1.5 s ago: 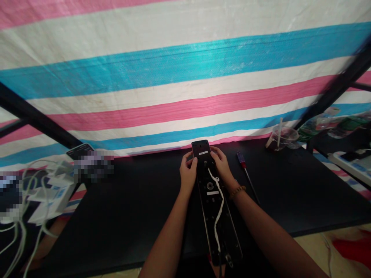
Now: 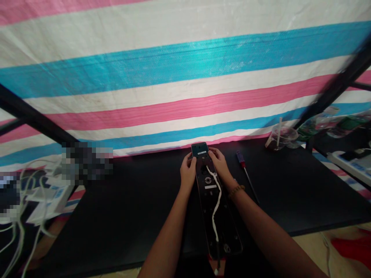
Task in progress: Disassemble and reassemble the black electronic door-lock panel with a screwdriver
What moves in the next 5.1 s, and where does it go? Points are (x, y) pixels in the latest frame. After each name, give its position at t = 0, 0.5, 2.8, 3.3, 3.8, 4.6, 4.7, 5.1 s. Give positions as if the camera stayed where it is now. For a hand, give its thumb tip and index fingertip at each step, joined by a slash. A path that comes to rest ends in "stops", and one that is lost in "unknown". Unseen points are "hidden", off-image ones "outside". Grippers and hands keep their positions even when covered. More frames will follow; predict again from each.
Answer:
screwdriver with purple and red handle: (245, 169) (245, 169) (245, 169) (245, 169) (245, 169) (242, 175) (242, 172) (233, 171)
right hand: (209, 151)/(207, 150) (209, 152)/(207, 152) (210, 152)/(206, 154) (211, 152)/(207, 150) (207, 151)/(205, 146) (239, 179)/(245, 181) (238, 172)/(243, 176) (219, 177)/(218, 182)

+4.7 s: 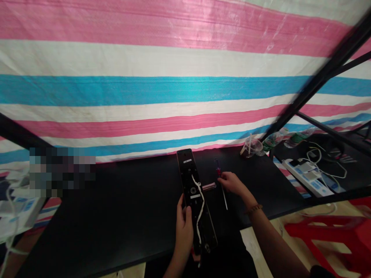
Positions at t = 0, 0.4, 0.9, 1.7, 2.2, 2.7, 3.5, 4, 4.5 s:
black door-lock panel: (196, 198) (196, 203) stops
screwdriver with purple and red handle: (220, 178) (212, 181) (206, 187) (187, 202) (189, 195) (188, 190) (191, 190) (192, 193) (206, 189)
left hand: (188, 205)/(184, 196) (189, 209)/(183, 198) (189, 209)/(184, 197) (186, 197)/(185, 191) stops
right hand: (217, 178)/(221, 181) (201, 186)/(201, 190) (195, 192)/(193, 194) (186, 200)/(178, 202) (187, 198)/(179, 199) (185, 195)/(180, 197) (188, 195)/(181, 199) (192, 196)/(182, 198) (199, 194)/(191, 195)

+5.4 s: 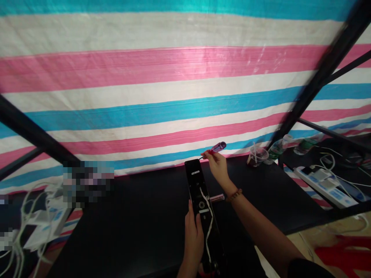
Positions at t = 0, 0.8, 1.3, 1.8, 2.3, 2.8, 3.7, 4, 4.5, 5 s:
screwdriver with purple and red handle: (211, 152) (203, 149) (206, 147) (204, 146) (203, 145) (201, 146) (214, 146) (226, 149) (245, 166) (236, 176)
left hand: (197, 214)/(190, 200) (196, 216)/(191, 202) (197, 216)/(191, 202) (190, 178)/(191, 170) (198, 161)/(201, 159) (200, 160)/(200, 159) stops
right hand: (206, 152)/(203, 154) (200, 153)/(196, 152) (200, 150)/(200, 149) (200, 149)/(199, 150) (200, 149)/(198, 149) (198, 150)/(198, 149) (207, 150)/(204, 150) (218, 152)/(215, 152) (239, 166)/(236, 166) (234, 178)/(234, 183)

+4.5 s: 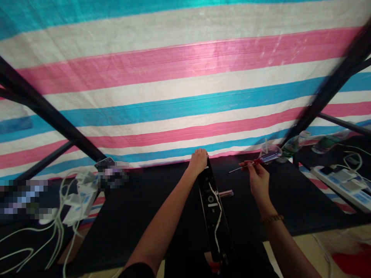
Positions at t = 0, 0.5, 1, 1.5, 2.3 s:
screwdriver with purple and red handle: (255, 162) (245, 172) (237, 182) stops
right hand: (248, 162)/(245, 162) (243, 174)/(242, 179) (237, 183)/(235, 184) stops

